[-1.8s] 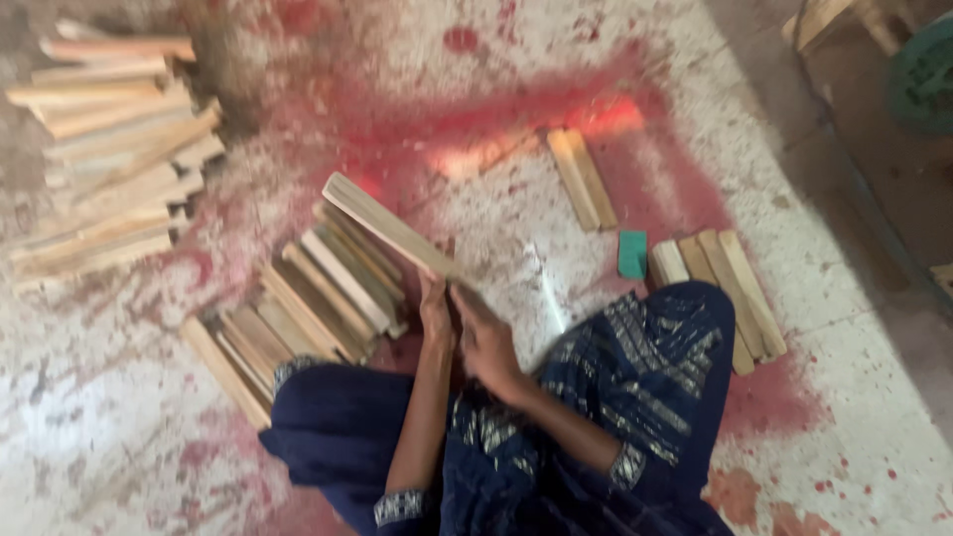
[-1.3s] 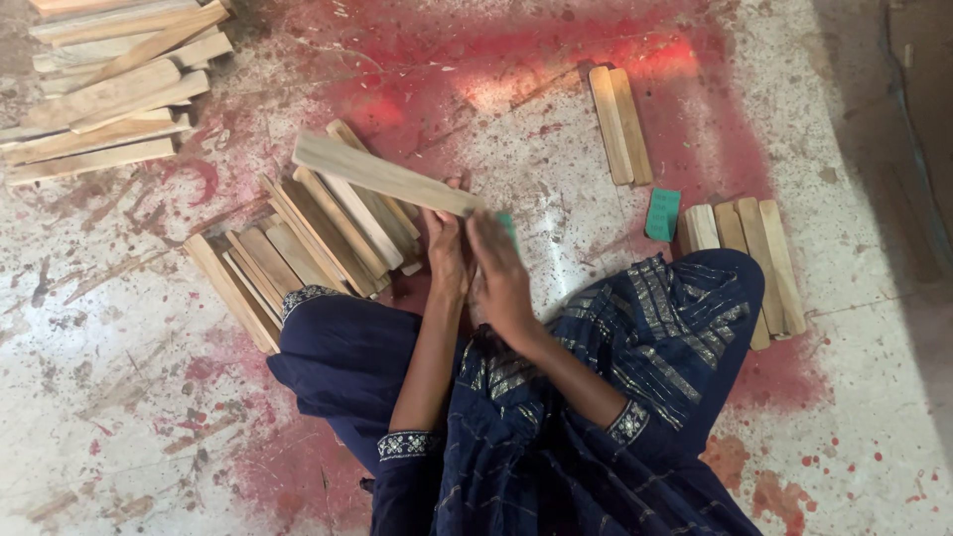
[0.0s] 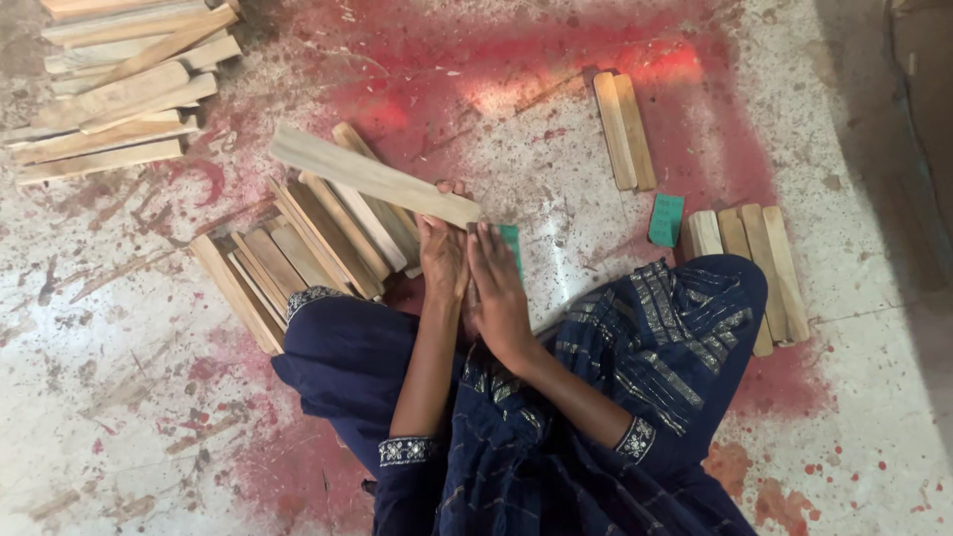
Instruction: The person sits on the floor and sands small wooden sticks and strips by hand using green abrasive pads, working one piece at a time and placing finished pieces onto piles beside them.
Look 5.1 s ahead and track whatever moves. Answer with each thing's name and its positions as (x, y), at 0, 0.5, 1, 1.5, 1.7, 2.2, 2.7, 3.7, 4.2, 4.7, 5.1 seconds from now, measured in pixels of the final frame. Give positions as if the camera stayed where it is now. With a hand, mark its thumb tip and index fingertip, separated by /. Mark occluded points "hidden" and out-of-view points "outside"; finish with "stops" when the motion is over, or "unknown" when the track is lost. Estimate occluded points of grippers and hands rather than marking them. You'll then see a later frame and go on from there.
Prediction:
pale flat wooden stick: (375, 177) (362, 163) (385, 176) (457, 155) (482, 169) (465, 169) (492, 174) (482, 178) (491, 196) (455, 177) (470, 205)
green-backed brown sandpaper pad: (508, 244) (534, 214) (530, 211) (545, 207) (549, 205) (529, 211) (533, 212) (525, 224) (529, 223) (518, 226) (521, 225)
left hand: (439, 217)/(433, 188) (409, 207)/(417, 173) (473, 196)/(430, 164) (522, 186)/(498, 161) (527, 197)/(506, 172) (521, 199)/(506, 181) (530, 201)/(517, 181) (523, 209)/(500, 182) (530, 221)/(513, 189) (509, 206)/(495, 191) (513, 206)/(502, 187)
right hand: (472, 274)/(479, 225) (530, 224)/(534, 182) (529, 221)/(530, 183) (552, 205)/(533, 175) (551, 201)/(531, 174) (540, 200)/(523, 184) (539, 199)/(521, 189) (528, 209)/(514, 200) (528, 210)/(509, 199) stops

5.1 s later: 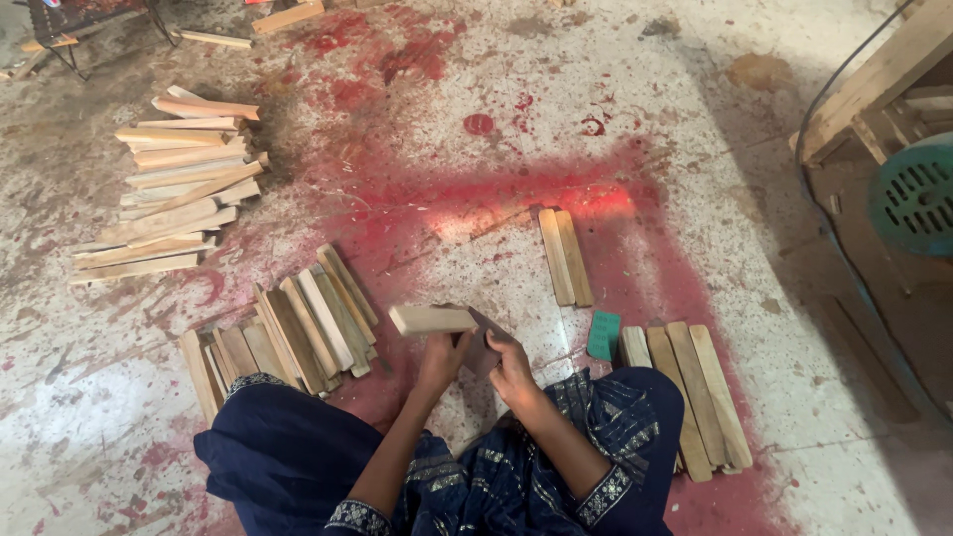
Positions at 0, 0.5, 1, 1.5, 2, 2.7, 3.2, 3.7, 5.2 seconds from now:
pale flat wooden stick: (433, 320) (410, 291) (420, 293) (428, 305) (423, 306) (410, 302) (448, 321) (469, 333) (477, 301)
green-backed brown sandpaper pad: (485, 341) (475, 348) (478, 353) (481, 353) (480, 354) (467, 356) (503, 333) (490, 346) (499, 349)
left hand: (473, 322)/(464, 305) (464, 319)/(439, 300) (467, 324)/(444, 306) (466, 327)/(443, 307) (464, 332)/(445, 311) (449, 326)/(426, 305) (440, 360)/(429, 328) (467, 359)/(460, 328) (474, 295)/(477, 296)
right hand: (488, 330)/(474, 320) (483, 335)/(473, 325) (486, 336)/(475, 329) (485, 339)/(473, 333) (485, 342)/(475, 336) (480, 344)/(472, 339) (507, 338)/(511, 321) (488, 356)/(485, 332) (491, 350)/(492, 327)

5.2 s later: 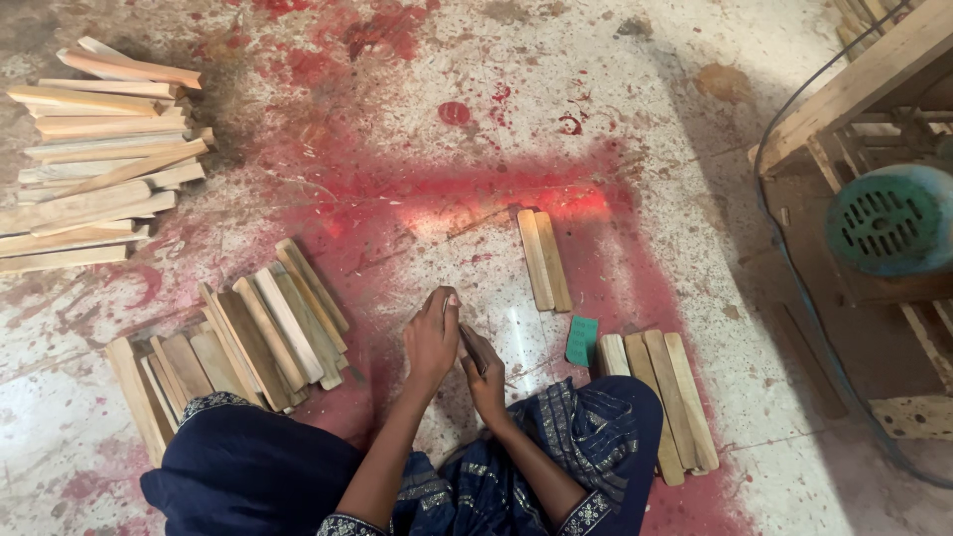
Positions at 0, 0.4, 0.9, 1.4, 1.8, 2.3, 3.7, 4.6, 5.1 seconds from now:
pale flat wooden stick: (453, 304) (458, 301) (445, 308) (447, 308) (434, 313) (424, 320) (434, 320) (431, 320) (419, 316)
green-backed brown sandpaper pad: (471, 350) (474, 352) (466, 344) (467, 344) (459, 347) (455, 368) (450, 350) (444, 348) (435, 360)
left hand: (451, 298)/(453, 298) (460, 299)/(457, 293) (444, 305)/(448, 302) (442, 304)/(450, 304) (430, 307)/(436, 303) (422, 326)/(428, 299) (435, 330)/(435, 293) (426, 324)/(428, 294) (416, 323)/(420, 293)
right hand: (463, 351)/(464, 327) (460, 353)/(467, 324) (457, 353)/(462, 323) (459, 353)/(463, 323) (452, 356)/(452, 329) (445, 370)/(439, 340) (440, 350)/(443, 318) (429, 350)/(441, 314) (431, 353)/(434, 323)

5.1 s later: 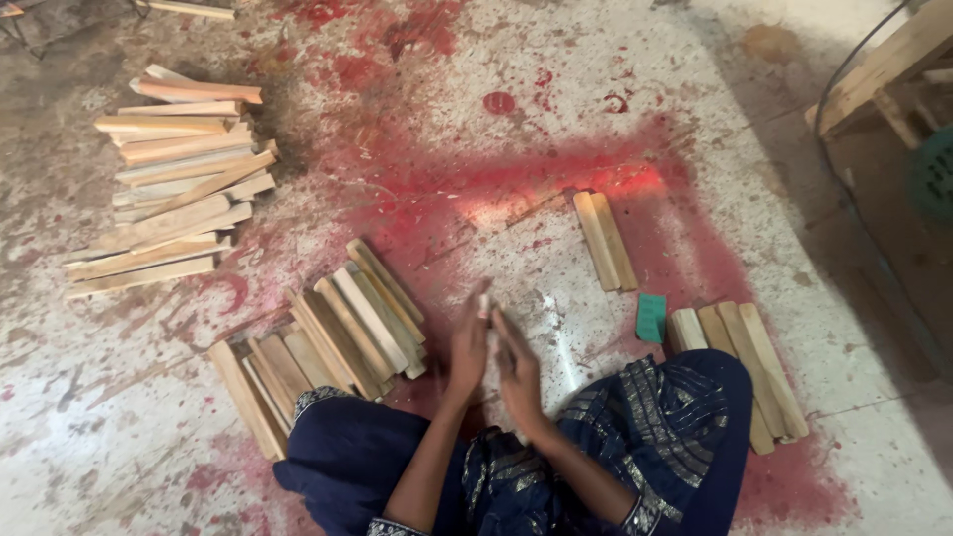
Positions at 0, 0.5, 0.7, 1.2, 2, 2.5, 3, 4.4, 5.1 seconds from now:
green-backed brown sandpaper pad: (503, 347) (508, 335) (486, 349) (503, 327) (494, 349) (496, 341) (501, 324) (494, 339) (504, 335)
right hand: (499, 340)/(498, 311) (495, 335)/(493, 302) (474, 347)/(477, 312) (489, 331)/(493, 300) (490, 337)/(487, 308) (490, 332)/(490, 302) (485, 332)/(488, 303) (492, 337)/(494, 306) (492, 338)/(499, 304)

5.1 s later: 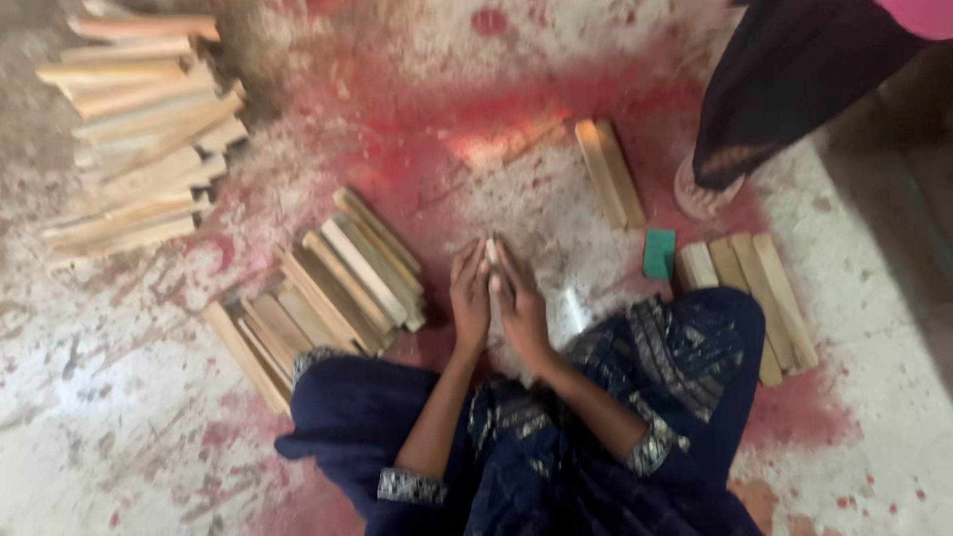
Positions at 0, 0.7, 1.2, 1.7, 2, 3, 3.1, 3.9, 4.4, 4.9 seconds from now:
pale flat wooden stick: (491, 250) (491, 257) (492, 273) (472, 274) (474, 272) (468, 275) (471, 272) (467, 266) (476, 264) (491, 271)
green-backed brown sandpaper pad: (505, 280) (524, 289) (512, 292) (494, 293) (513, 288) (500, 283) (513, 276) (492, 281) (524, 284) (485, 316)
left hand: (484, 262)/(482, 239) (479, 263)/(485, 248) (493, 272)/(491, 263) (469, 272)/(468, 268) (452, 275)/(452, 273) (449, 276)/(450, 275) (447, 273)/(449, 273) (448, 269)/(453, 264) (440, 264)/(446, 261) (453, 257)/(477, 233)
right hand: (492, 283)/(498, 247) (513, 285)/(514, 253) (510, 299)/(510, 262) (494, 300)/(490, 261) (514, 291)/(511, 249) (507, 299)/(500, 263) (516, 290)/(509, 250) (504, 307)/(490, 261) (533, 303)/(524, 264) (488, 325)/(474, 283)

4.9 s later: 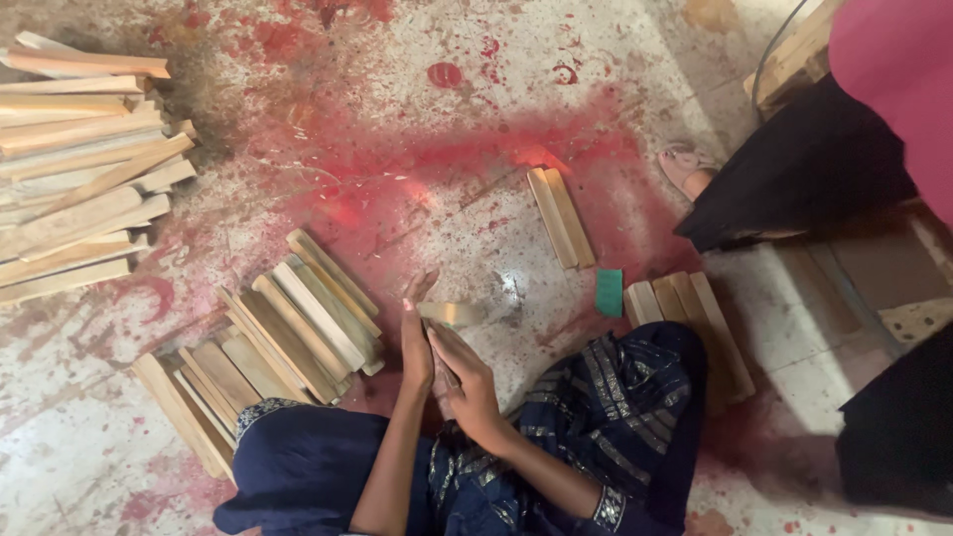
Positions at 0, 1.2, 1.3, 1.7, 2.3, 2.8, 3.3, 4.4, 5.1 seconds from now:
pale flat wooden stick: (448, 313) (429, 300) (454, 320) (458, 320) (455, 325) (462, 334) (450, 328) hidden hidden
green-backed brown sandpaper pad: (442, 359) (443, 349) (445, 361) (442, 356) (446, 380) (443, 361) (442, 361) (457, 364) (460, 374)
left hand: (410, 300)/(434, 276) (411, 297)/(433, 266) (423, 295)/(438, 261) (408, 295)/(434, 260) (396, 301)/(443, 267) (395, 305)/(446, 275) (408, 300)/(431, 269) (427, 292)/(451, 264) (425, 289)/(452, 270)
right hand: (446, 367)/(431, 326) (437, 358)/(437, 321) (441, 365)/(437, 325) (436, 361)/(433, 325) (436, 372)/(434, 335) (435, 374)/(435, 335) (432, 374)/(428, 335) (445, 359)/(449, 317) (453, 370)/(449, 329)

